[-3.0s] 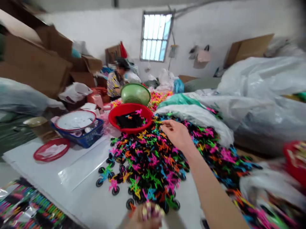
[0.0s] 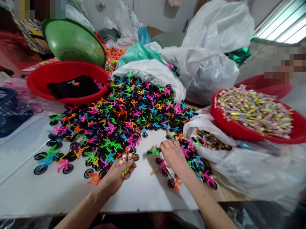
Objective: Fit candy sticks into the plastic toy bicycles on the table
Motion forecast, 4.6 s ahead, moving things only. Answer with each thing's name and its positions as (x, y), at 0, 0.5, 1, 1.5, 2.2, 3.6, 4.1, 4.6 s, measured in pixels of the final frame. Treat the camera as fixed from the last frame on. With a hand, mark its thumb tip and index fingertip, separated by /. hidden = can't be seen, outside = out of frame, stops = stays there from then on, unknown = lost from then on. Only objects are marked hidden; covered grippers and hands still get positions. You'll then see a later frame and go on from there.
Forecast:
small bunch of candy sticks: (126, 162) (138, 175) (130, 175) (125, 167) (117, 164) (129, 168) (126, 176) (124, 184)
blue toy bicycle: hidden (166, 128) (166, 151) (146, 154) (134, 164) (181, 159) hidden hidden
left hand: (134, 160)/(136, 158) (146, 176)/(148, 174) (140, 173)/(142, 170) (133, 165)/(136, 163) (130, 163)/(128, 165) (140, 169)/(140, 164) unknown
right hand: (167, 149)/(163, 148) (170, 132)/(170, 127) (172, 152)/(170, 150) (145, 156)/(146, 153) (134, 159)/(136, 164) (176, 152)/(178, 153) (149, 130)/(148, 130) (148, 106)/(148, 108)

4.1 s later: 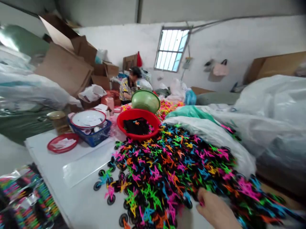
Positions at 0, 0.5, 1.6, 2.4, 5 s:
small bunch of candy sticks: outside outside (175, 224) outside hidden
right hand: (200, 199)/(197, 197) (203, 166)/(202, 169) outside outside outside

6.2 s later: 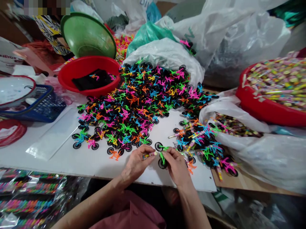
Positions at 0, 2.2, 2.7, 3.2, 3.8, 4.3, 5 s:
large handful of candy sticks: hidden hidden hidden hidden outside outside (133, 138)
left hand: (155, 156)/(154, 153) (88, 82)/(86, 86) (288, 61)/(282, 55) outside/(305, 49) outside outside (123, 125)/(124, 120)
right hand: (161, 151)/(163, 157) (134, 136)/(134, 128) outside outside unknown

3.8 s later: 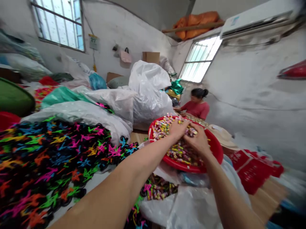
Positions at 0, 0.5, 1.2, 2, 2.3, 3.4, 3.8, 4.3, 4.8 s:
large handful of candy sticks: (190, 130) (94, 169) outside outside stops
left hand: (188, 120)/(184, 121) (97, 134)/(118, 134) outside unknown

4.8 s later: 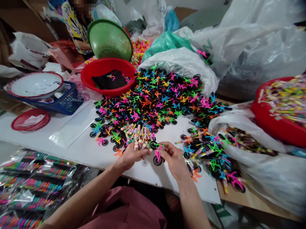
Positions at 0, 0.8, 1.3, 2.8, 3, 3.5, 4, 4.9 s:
few wrapped candy sticks: (142, 148) (153, 149) (147, 131) (152, 151) (155, 148) (150, 135) (155, 136) (147, 143)
green toy bicycle: hidden hidden (159, 134) (162, 150) (165, 146) hidden hidden hidden
orange toy bicycle: hidden hidden (173, 123) (173, 123) (173, 123) (173, 122) (165, 144) (161, 145)
left hand: (150, 151)/(147, 152) (160, 152)/(156, 152) (153, 129)/(152, 129) (157, 153)/(158, 151) (162, 149)/(161, 149) (159, 137)/(159, 134) (166, 141)/(163, 135) (155, 144)/(155, 146)
right hand: (157, 149)/(156, 146) (190, 124)/(188, 118) (160, 139)/(155, 133) (163, 146)/(165, 151) (168, 145)/(168, 150) (175, 124)/(176, 123) (164, 144)/(163, 146) (161, 143)/(162, 148)

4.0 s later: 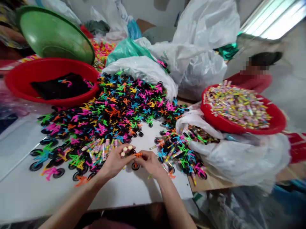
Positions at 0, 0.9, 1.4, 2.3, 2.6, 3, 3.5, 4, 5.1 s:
few wrapped candy sticks: (126, 151) (117, 161) (123, 156) (114, 153) (119, 159) (118, 161) (123, 164) (122, 163) (108, 180)
green toy bicycle: hidden hidden hidden (129, 155) (134, 152) (133, 161) (132, 160) hidden hidden
left hand: (137, 154)/(135, 147) (127, 159)/(127, 162) (133, 158)/(132, 154) (126, 150)/(125, 150) (126, 153)/(126, 158) (130, 161)/(130, 162) (132, 160)/(131, 163) (127, 166)/(128, 164) (112, 168)/(116, 167)
right hand: (137, 157)/(137, 159) (133, 157)/(135, 163) (167, 126)/(165, 123) (129, 154)/(130, 159) (137, 149)/(136, 153) (135, 155)/(136, 160) (134, 157)/(135, 163) (140, 125)/(143, 120) (120, 148)/(122, 142)

